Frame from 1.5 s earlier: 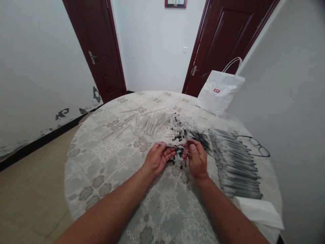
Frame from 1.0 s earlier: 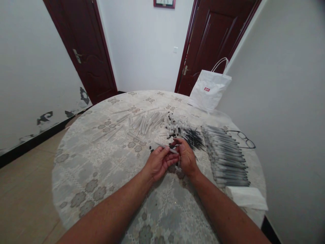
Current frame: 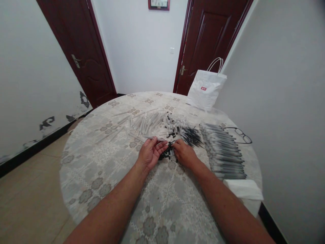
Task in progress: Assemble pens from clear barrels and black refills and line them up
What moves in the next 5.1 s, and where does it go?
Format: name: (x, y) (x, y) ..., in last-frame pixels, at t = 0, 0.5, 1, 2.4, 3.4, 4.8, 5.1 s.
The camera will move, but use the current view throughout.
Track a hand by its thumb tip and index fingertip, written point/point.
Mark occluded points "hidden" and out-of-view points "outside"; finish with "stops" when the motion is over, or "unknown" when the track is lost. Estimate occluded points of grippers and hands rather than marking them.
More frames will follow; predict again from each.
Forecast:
left hand: (158, 138)/(156, 141) (160, 140)/(157, 143) (158, 139)/(155, 142) (162, 142)/(160, 142) (164, 143)/(163, 144) stops

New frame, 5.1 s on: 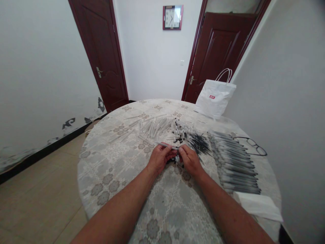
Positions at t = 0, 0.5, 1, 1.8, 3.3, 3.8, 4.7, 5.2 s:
left hand: (172, 146)/(170, 147) (172, 146)/(171, 147) (170, 143)/(168, 144) (171, 144)/(171, 147) (171, 146)/(173, 145) (158, 140)/(158, 138) (166, 143)/(164, 141) (160, 140)/(158, 141)
right hand: (180, 149)/(180, 156) (181, 149)/(180, 157) (186, 144)/(185, 154) (183, 154)/(181, 152) (177, 149)/(180, 154) (179, 152)/(174, 148) (182, 151)/(177, 149) (180, 153)/(175, 151)

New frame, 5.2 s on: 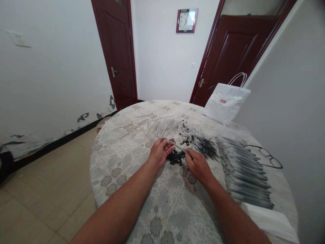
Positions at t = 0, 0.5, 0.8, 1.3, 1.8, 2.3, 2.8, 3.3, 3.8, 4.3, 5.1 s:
clear pen barrel: (177, 146) (177, 146) (176, 146) (174, 148) (178, 150) (205, 140) (234, 142) (227, 143) hidden hidden hidden
left hand: (167, 140)/(166, 141) (168, 140)/(166, 140) (170, 141)/(169, 141) (169, 141)/(170, 141) (174, 142)/(174, 141) (173, 141)/(174, 143) (173, 141)/(173, 143) (169, 140)/(171, 143) (167, 140)/(169, 143) (167, 140)/(169, 145) (164, 141)/(165, 148)
right hand: (187, 155)/(182, 152) (187, 155)/(182, 152) (184, 155)/(182, 149) (182, 155)/(179, 152) (183, 153)/(180, 155) (211, 149)/(209, 147) (246, 150)/(242, 148) (233, 148)/(231, 146) (195, 134)/(197, 130) (188, 121)/(191, 121) (185, 123)/(189, 123)

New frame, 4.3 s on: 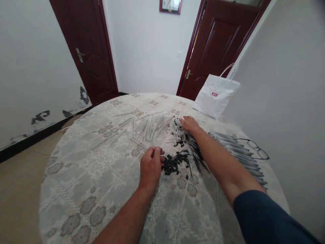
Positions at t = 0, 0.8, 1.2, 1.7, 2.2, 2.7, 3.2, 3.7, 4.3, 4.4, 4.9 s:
pile of clear pen caps: (180, 129) (178, 129) (177, 134) (171, 141) (170, 145) (182, 149) stops
left hand: (160, 148)/(163, 152) (156, 149)/(157, 156) (159, 147)/(160, 153) (159, 148)/(162, 152) (159, 149)/(163, 153) (158, 150)/(162, 154) (169, 155)/(171, 153) (178, 157)/(176, 153) (166, 149)/(164, 151) (165, 149)/(164, 151) (164, 149)/(162, 149)
right hand: (180, 119)/(184, 118) (177, 120)/(180, 119) (173, 128)/(176, 127) (170, 142)/(172, 138) (169, 150)/(167, 144) (198, 147)/(191, 144) (182, 160)/(174, 155) (183, 161)/(178, 153) (211, 160)/(210, 156) (215, 166)/(215, 161) (197, 163)/(197, 161)

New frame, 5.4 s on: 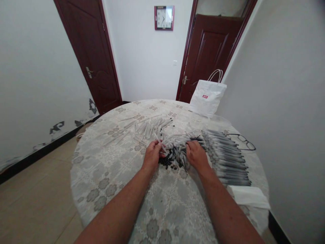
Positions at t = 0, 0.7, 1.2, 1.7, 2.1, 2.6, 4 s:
black pen refill: (185, 144) (183, 141) (173, 143) hidden hidden hidden hidden
left hand: (162, 143)/(162, 141) (160, 141)/(159, 144) (160, 142)/(158, 143) (164, 143)/(162, 145) (164, 144)/(164, 145) (155, 141)/(156, 143) (161, 142)/(159, 144)
right hand: (187, 146)/(185, 148) (184, 142)/(186, 141) (178, 145)/(178, 144) (188, 141)/(183, 138) (182, 145)/(179, 137) (178, 153)/(176, 152) (177, 147)/(177, 146)

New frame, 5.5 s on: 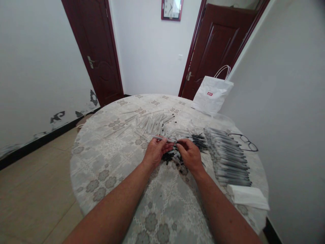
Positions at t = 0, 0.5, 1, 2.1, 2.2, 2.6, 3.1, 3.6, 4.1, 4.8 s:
clear pen barrel: (165, 140) (165, 141) (167, 140) (167, 140) (166, 141) (167, 141) (169, 141) (198, 135) (197, 139) (185, 138)
left hand: (167, 139)/(164, 139) (168, 140)/(165, 140) (168, 140)/(166, 140) (169, 140)/(166, 141) (169, 140)/(166, 141) (169, 140)/(165, 140) (170, 140)/(167, 141) (177, 159)/(179, 154) (174, 152)/(174, 149) (168, 140)/(166, 138)
right hand: (178, 145)/(177, 143) (179, 144)/(177, 150) (180, 145)/(178, 152) (181, 144)/(180, 150) (180, 145)/(179, 148) (180, 145)/(179, 149) (178, 145)/(177, 147) (203, 138)/(201, 137) (203, 139)/(201, 138) (197, 140)/(195, 139)

